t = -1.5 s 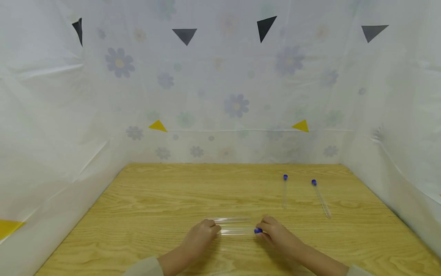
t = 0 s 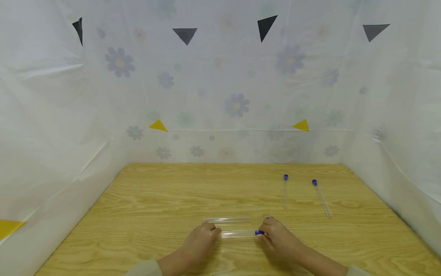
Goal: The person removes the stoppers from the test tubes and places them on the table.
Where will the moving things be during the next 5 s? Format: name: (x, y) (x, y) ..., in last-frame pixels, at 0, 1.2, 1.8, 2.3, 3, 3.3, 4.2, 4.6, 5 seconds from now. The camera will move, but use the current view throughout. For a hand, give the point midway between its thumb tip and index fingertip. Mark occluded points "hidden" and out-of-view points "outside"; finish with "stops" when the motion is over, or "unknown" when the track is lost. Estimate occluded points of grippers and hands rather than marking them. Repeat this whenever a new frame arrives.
blue stopper: (259, 232) (260, 233) (265, 231) (269, 233) stops
right hand: (259, 236) (260, 237) (265, 236) (269, 236) stops

